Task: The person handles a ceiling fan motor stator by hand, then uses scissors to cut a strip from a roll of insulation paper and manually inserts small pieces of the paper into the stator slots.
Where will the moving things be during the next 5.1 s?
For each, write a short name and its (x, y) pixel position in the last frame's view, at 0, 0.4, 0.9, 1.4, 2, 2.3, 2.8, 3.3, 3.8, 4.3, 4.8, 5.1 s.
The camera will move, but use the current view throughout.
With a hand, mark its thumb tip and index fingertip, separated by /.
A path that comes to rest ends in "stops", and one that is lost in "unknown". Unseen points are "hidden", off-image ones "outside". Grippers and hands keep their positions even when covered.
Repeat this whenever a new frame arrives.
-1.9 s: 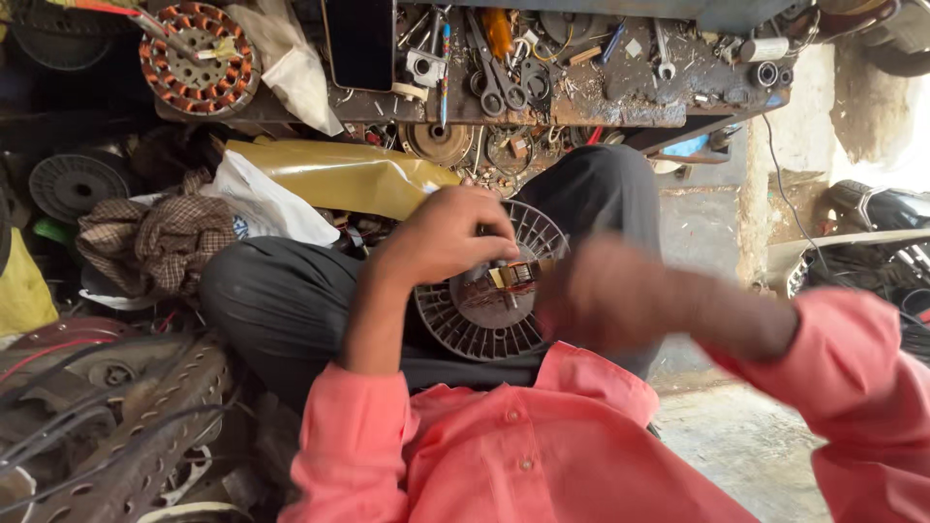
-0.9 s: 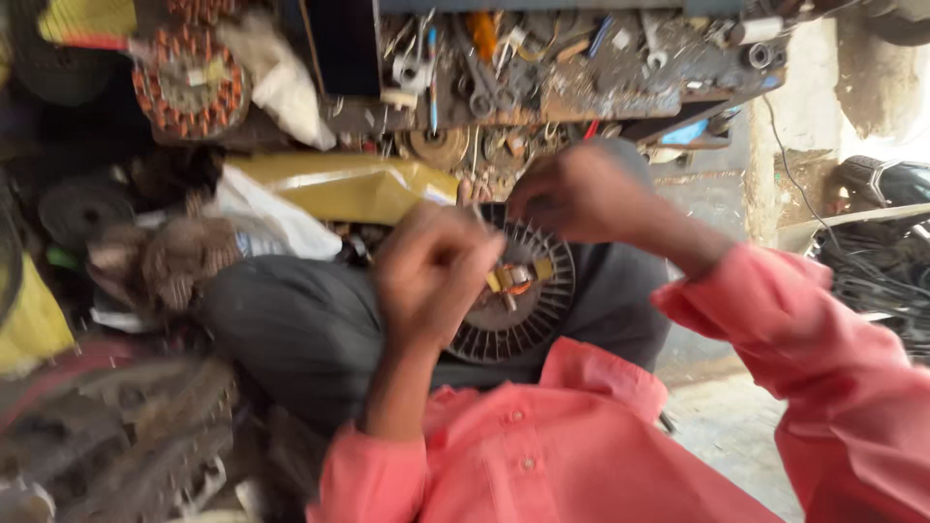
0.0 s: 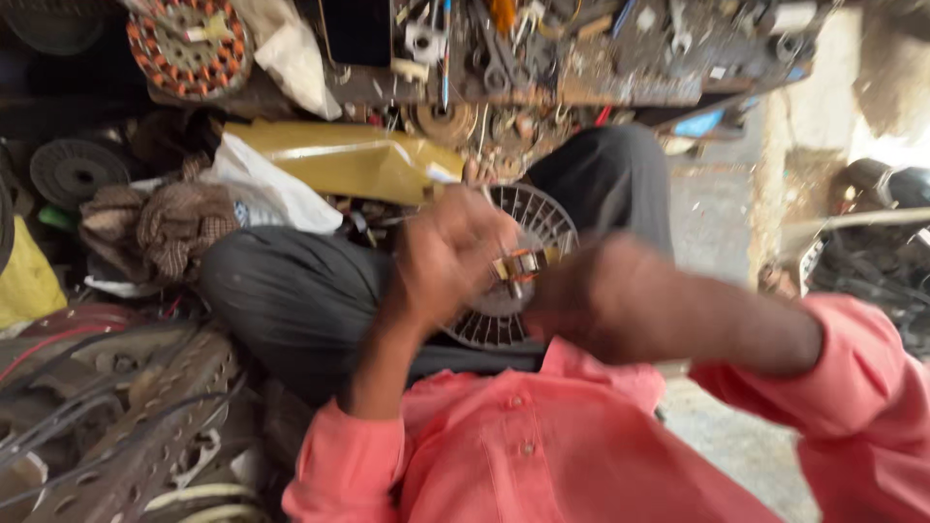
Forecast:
thin copper winding wire: hidden hidden hidden (552, 174) hidden hidden hidden (601, 157) (569, 253) (506, 235) hidden hidden
left hand: (502, 233)/(494, 230) (541, 222)/(517, 214) (507, 234)/(498, 231) (492, 249)/(499, 243) (484, 225)/(491, 228) (511, 227)/(502, 224) (503, 212)/(481, 221) (481, 219)/(476, 212) (505, 244)/(506, 236) (493, 286)/(484, 286) (530, 314)/(519, 309) (533, 230)/(510, 225)
right hand: (562, 319)/(544, 314) (562, 223)/(552, 215) (530, 208)/(522, 198) (553, 298)/(547, 283) (604, 207)/(597, 194) (626, 163)/(635, 159) (595, 203)/(592, 184) (574, 247)/(568, 231) (597, 337)/(562, 312) (511, 213)/(506, 204) (541, 280)/(534, 264) (565, 212)/(551, 207)

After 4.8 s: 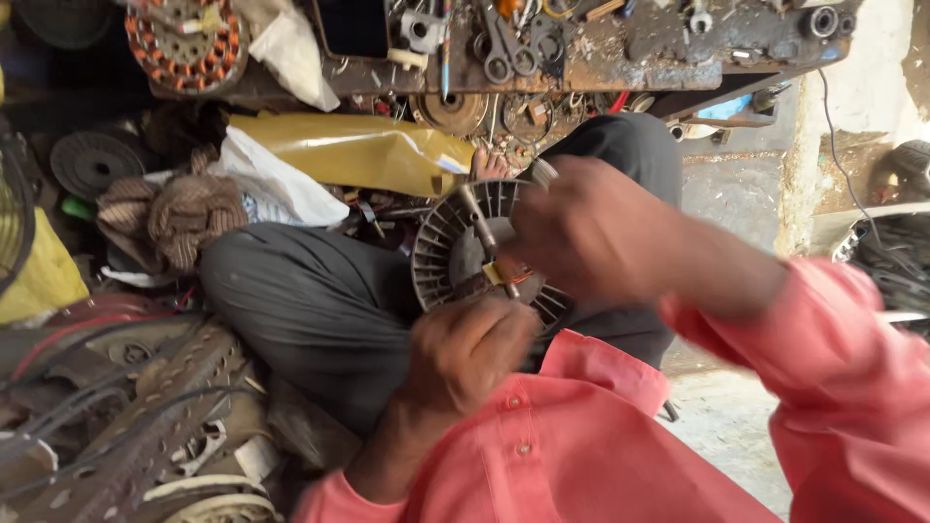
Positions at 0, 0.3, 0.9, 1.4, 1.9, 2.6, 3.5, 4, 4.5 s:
thin copper winding wire: hidden hidden hidden hidden hidden (517, 224) (517, 198) hidden hidden
left hand: (526, 313)/(514, 307) (531, 224)/(507, 219) (538, 219)/(507, 211) (503, 251)/(483, 260) (515, 297)/(503, 302) (495, 246)/(481, 250) (481, 286)/(472, 260) (457, 272)/(463, 256) (514, 242)/(515, 215)
right hand: (540, 276)/(533, 260) (567, 205)/(552, 200) (556, 187)/(554, 183) (516, 201)/(508, 191) (514, 246)/(495, 237) (528, 188)/(517, 176) (557, 128)/(552, 137) (537, 217)/(494, 208) (549, 228)/(499, 225)

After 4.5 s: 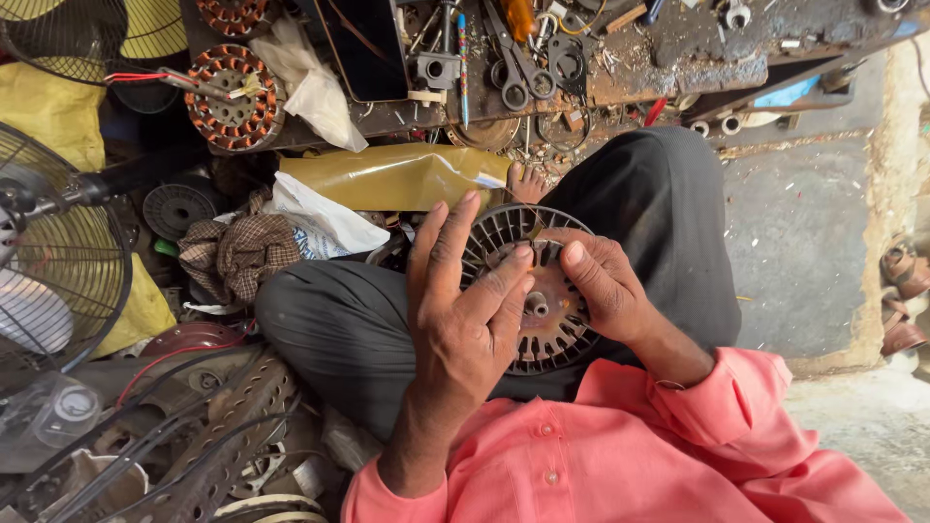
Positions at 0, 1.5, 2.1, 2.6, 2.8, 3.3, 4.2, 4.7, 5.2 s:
thin copper winding wire: hidden (554, 268) (501, 280) (525, 293) (534, 297) (555, 309) hidden hidden hidden
left hand: (530, 274)/(529, 247) (535, 313)/(526, 303) (541, 278)/(536, 272) (560, 273)/(544, 257) (534, 304)/(529, 299) (550, 265)/(544, 259) (526, 298)/(514, 302) (533, 322)/(531, 326) (533, 323)/(517, 296)
right hand: (572, 251)/(524, 247) (569, 266)/(566, 252) (604, 417)/(582, 399) (615, 272)/(605, 262) (552, 340)/(554, 326) (602, 327)/(577, 316) (552, 245)/(541, 233) (541, 279)/(529, 275) (566, 343)/(549, 333)

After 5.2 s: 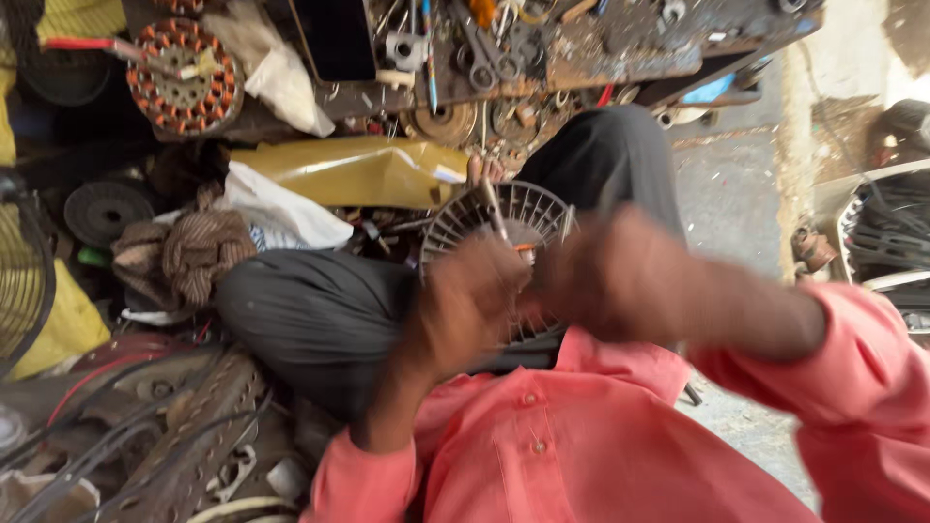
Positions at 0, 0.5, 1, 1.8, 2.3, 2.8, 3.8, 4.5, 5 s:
left hand: (518, 285)/(501, 262) (519, 223)/(512, 219) (527, 228)/(515, 215) (523, 286)/(516, 282) (521, 256)/(513, 246) (525, 215)/(521, 211) (506, 197)/(484, 201) (536, 212)/(524, 202) (503, 206)/(487, 209)
right hand: (547, 307)/(530, 300) (561, 321)/(562, 314) (591, 274)/(572, 270) (537, 284)/(521, 272) (556, 327)/(549, 325) (576, 295)/(564, 294) (550, 179)/(546, 170) (576, 205)/(577, 203) (542, 178)/(541, 169)

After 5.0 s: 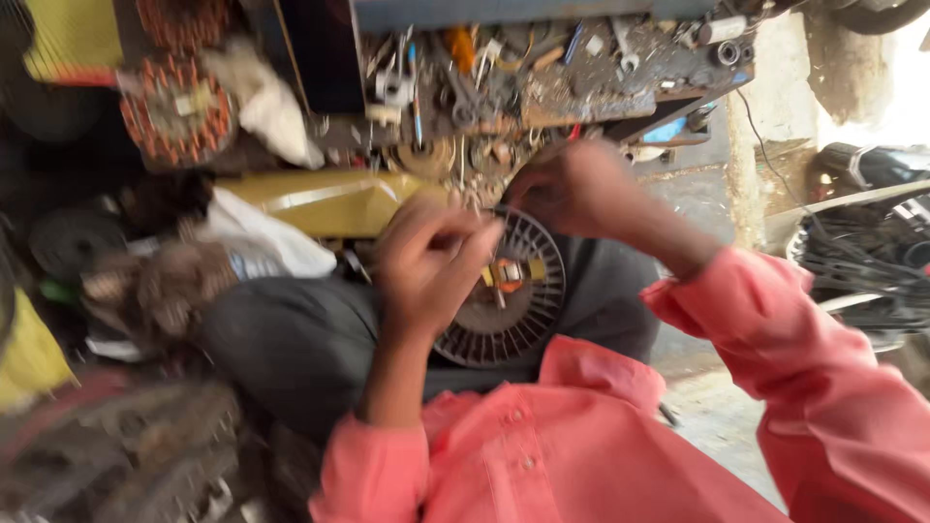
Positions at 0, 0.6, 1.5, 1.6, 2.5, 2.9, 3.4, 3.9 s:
left hand: (488, 231)/(473, 235) (488, 223)/(471, 231) (493, 256)/(493, 259) (503, 311)/(502, 309) (516, 252)/(497, 241) (489, 281)/(476, 284) (510, 309)/(502, 310) (492, 253)/(493, 256)
right hand: (521, 208)/(520, 200) (531, 200)/(523, 196) (537, 330)/(519, 327) (520, 280)/(499, 262) (560, 245)/(556, 241) (496, 229)/(493, 223) (508, 282)/(494, 274) (529, 335)/(532, 324)

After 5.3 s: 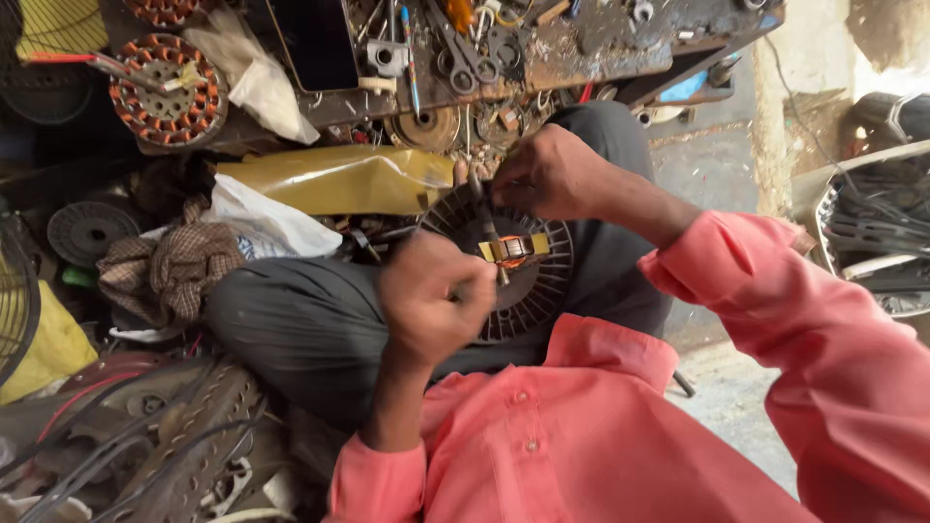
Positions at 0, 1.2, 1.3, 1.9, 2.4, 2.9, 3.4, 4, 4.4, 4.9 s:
left hand: (498, 264)/(480, 275) (502, 276)/(497, 271) (488, 221)/(475, 227) (476, 216)/(461, 225) (500, 274)/(485, 273) (500, 274)/(501, 272) (505, 229)/(498, 220) (507, 215)/(497, 211) (519, 195)/(502, 187) (492, 226)/(474, 232)
right hand: (502, 207)/(492, 200) (521, 223)/(503, 208) (527, 178)/(519, 169) (518, 195)/(512, 184) (506, 218)/(495, 212) (526, 276)/(524, 268) (555, 294)/(538, 288) (559, 289)/(549, 284) (533, 170)/(534, 166) (516, 194)/(511, 186)

